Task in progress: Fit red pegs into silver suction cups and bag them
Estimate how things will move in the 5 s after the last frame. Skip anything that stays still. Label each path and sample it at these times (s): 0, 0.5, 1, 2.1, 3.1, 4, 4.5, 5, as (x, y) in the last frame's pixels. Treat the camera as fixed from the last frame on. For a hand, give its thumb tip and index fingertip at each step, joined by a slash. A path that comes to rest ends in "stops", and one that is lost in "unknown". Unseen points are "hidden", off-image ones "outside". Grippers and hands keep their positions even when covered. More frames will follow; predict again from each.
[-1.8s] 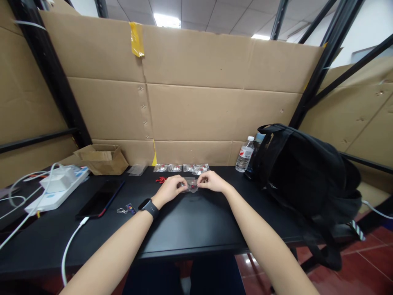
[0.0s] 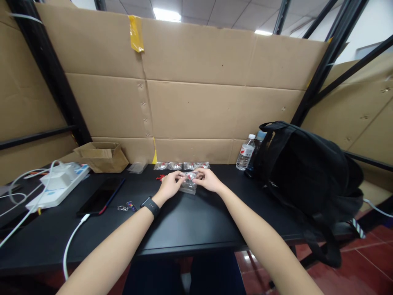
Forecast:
clear plastic bag with suction cups: (190, 178) (189, 175) (186, 175) (184, 168) (181, 169) stops
silver suction cup: hidden hidden hidden hidden (209, 180) (208, 180) (205, 174) (193, 174)
small red peg: hidden hidden hidden hidden hidden (164, 178) (172, 177) (182, 175)
left hand: (185, 178)/(185, 178) (186, 177)/(185, 176) (180, 176)/(181, 173) (177, 173)/(183, 169) (188, 188)/(191, 187) (163, 179)/(164, 180) (173, 177)/(173, 179) (185, 176)/(187, 176)
right hand: (192, 181)/(192, 176) (192, 177)/(195, 175) (194, 180)/(192, 174) (196, 183)/(194, 183) (211, 186)/(207, 177) (208, 183)/(206, 178) (203, 181)/(201, 173) (194, 182)/(193, 171)

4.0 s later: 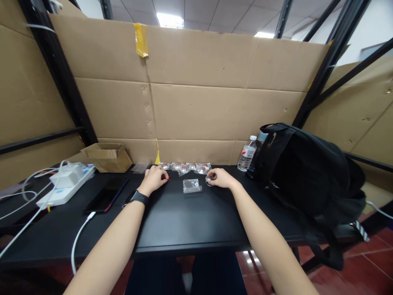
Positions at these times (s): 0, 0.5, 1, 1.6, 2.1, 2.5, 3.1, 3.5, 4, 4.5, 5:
silver suction cup: (209, 180) (207, 175) (194, 174) (192, 174) (192, 174) (191, 175) (190, 176) (189, 178) (188, 180) (177, 191) (177, 193)
small red peg: (166, 178) (174, 177) (184, 175) (189, 174) (190, 175) (189, 175) (190, 177) (190, 178) (190, 180) (177, 188) (177, 190)
left hand: (166, 179)/(167, 180) (175, 177)/(175, 179) (187, 176)/(188, 176) (188, 175)/(190, 175) (190, 176)/(190, 175) (189, 176)/(189, 176) (189, 176)/(189, 176) (187, 172)/(189, 171) (192, 180)/(191, 180) (180, 186)/(177, 189) (162, 180)/(164, 178)
right hand: (209, 183)/(207, 178) (205, 181)/(203, 173) (195, 182)/(195, 171) (193, 182)/(192, 170) (192, 183)/(192, 170) (191, 182)/(192, 171) (192, 178)/(192, 178) (193, 177)/(194, 179) (195, 177)/(195, 178) (211, 187)/(207, 178) (211, 187)/(208, 179)

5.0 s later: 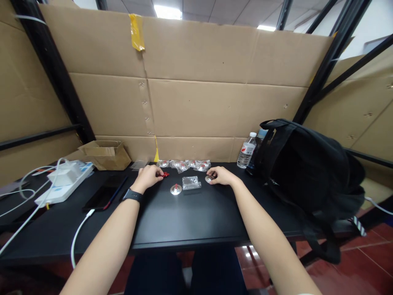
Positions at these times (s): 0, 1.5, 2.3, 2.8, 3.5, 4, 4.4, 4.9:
silver suction cup: (209, 179) (210, 177) (210, 176) (207, 172) (191, 172) stops
small red peg: (163, 175) (176, 171) hidden hidden hidden hidden hidden (189, 173)
left hand: (162, 177)/(163, 175) (173, 171)/(175, 171) (179, 170)/(180, 172) (181, 168)/(182, 172) (189, 172)/(189, 174) stops
right hand: (211, 184)/(207, 176) (213, 183)/(208, 178) (212, 181)/(208, 176) (207, 179)/(204, 172) (191, 178)/(190, 169) stops

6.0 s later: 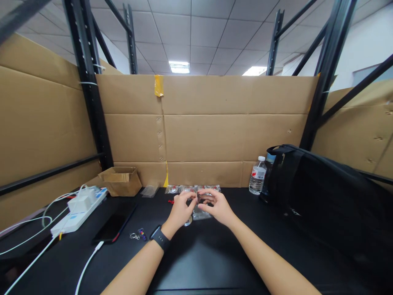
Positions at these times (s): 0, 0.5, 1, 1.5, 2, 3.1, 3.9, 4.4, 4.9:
silver suction cup: (188, 221) (188, 221) (188, 221) hidden hidden (186, 219) (198, 203) stops
silver suction cup: (198, 199) (199, 199) (200, 200) (202, 201) (201, 202) (220, 207) (202, 202) stops
left hand: (197, 199)/(199, 200) (197, 200)/(199, 201) (197, 200)/(199, 201) (198, 202)/(200, 204) (202, 207)/(203, 200) (184, 214)/(185, 219) (197, 199)/(198, 201) (196, 199)/(198, 198) (197, 199)/(198, 198)
right hand: (199, 207)/(200, 195) (200, 206)/(201, 197) (202, 199)/(202, 200) (204, 201)/(203, 203) (204, 202)/(204, 203) (224, 202)/(223, 203) (206, 202)/(204, 203) (201, 200)/(201, 190) (202, 201)/(199, 193)

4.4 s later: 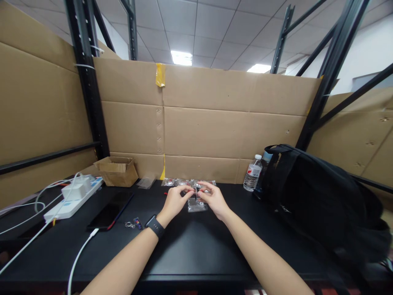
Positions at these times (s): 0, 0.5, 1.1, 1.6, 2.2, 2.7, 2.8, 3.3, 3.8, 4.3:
silver suction cup: (195, 193) (196, 194) (200, 194) (202, 192) (203, 193) (206, 190) (208, 194) (209, 207) (200, 207) (199, 204)
silver suction cup: (197, 193) (198, 194) (202, 194) (204, 191) (204, 192) (208, 190) (211, 194) (211, 207) (202, 206) (201, 203)
left hand: (193, 192)/(194, 192) (193, 192)/(195, 191) (192, 200)/(194, 200) (193, 212)/(200, 217) (195, 215)/(200, 217) (193, 217)/(201, 214) (192, 218)/(202, 216) (194, 223)/(203, 215) (193, 223)/(203, 217) (192, 220)/(201, 212)
right hand: (198, 193)/(197, 184) (199, 194)/(196, 187) (203, 190)/(201, 183) (204, 188)/(202, 182) (204, 190)/(204, 182) (204, 196)/(203, 186) (206, 202)/(203, 190) (211, 214)/(206, 210) (203, 211)/(200, 207) (203, 206)/(201, 201)

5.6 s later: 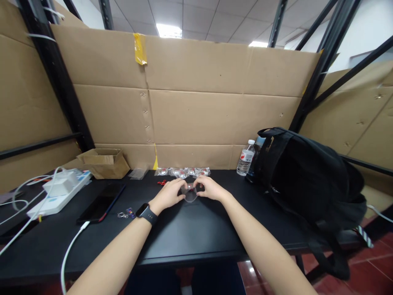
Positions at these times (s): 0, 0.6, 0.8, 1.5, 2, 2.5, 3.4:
clear plastic bag: (190, 193) (189, 183) (190, 190) (182, 176) stops
silver suction cup: (190, 192) (189, 183) (190, 190) (182, 176) stops
silver suction cup: (192, 192) (190, 183) (191, 190) (183, 176) stops
left hand: (182, 196)/(186, 191) (181, 188)/(181, 179) (182, 193)/(186, 189) (176, 177)/(176, 178) (160, 174)/(158, 168) (162, 186)/(165, 184) (156, 192)/(159, 190)
right hand: (198, 192)/(194, 188) (196, 186)/(196, 181) (197, 189)/(192, 185) (194, 180)/(194, 179) (200, 181)/(198, 174) (208, 190)/(205, 183) (207, 188)/(205, 184)

